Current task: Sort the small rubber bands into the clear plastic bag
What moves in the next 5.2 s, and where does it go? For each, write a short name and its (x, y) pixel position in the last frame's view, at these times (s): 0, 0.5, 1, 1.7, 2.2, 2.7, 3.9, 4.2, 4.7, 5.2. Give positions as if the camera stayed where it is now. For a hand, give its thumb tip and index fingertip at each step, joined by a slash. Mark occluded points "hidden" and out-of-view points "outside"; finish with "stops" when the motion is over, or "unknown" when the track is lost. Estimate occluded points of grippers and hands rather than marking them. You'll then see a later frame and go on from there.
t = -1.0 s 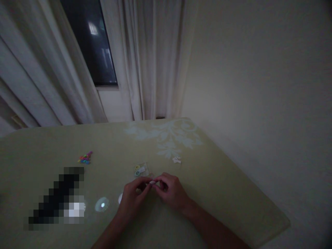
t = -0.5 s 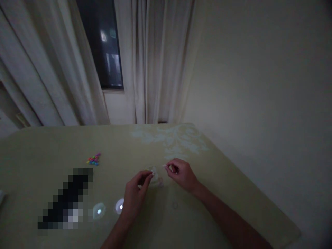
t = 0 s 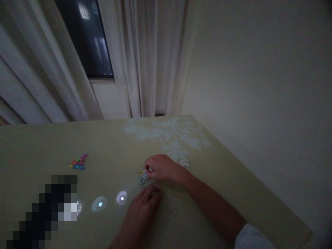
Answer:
pale translucent rubber band: (174, 213) (174, 213) (174, 213) (168, 206) (164, 200) (163, 199) (161, 196) (158, 190) stops
small purple bead: hidden hidden hidden (153, 194) (157, 200) (161, 202) (158, 198) (153, 192) stops
left hand: (152, 200)/(163, 194) (150, 201)/(161, 200) (153, 197)/(159, 199) (155, 193)/(155, 191) (157, 196)/(160, 195) (159, 200)/(162, 199) (158, 198)/(161, 194) (154, 193)/(155, 191) stops
right hand: (147, 173)/(148, 172) (150, 179)/(151, 180) (167, 181)/(167, 180) (173, 217)/(170, 214) (164, 208)/(166, 205) (160, 202)/(161, 201) (161, 199)/(161, 201) (159, 192)/(156, 185) (157, 193)/(156, 185) (157, 194)/(159, 189)

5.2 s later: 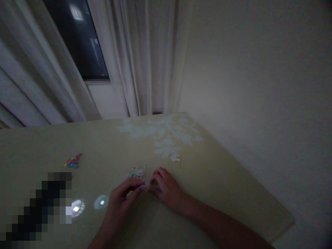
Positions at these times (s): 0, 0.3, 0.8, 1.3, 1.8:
pale translucent rubber band: (147, 185) (147, 186) (148, 191) (150, 186) (144, 172)
left hand: (142, 186)/(143, 186) (143, 186)/(143, 186) (146, 191)/(147, 189) (149, 187)/(149, 187) (137, 177)/(135, 167)
right hand: (149, 189)/(151, 184) (151, 187)/(152, 187) (149, 188)/(151, 193) (145, 192)/(149, 186) (146, 171)/(147, 170)

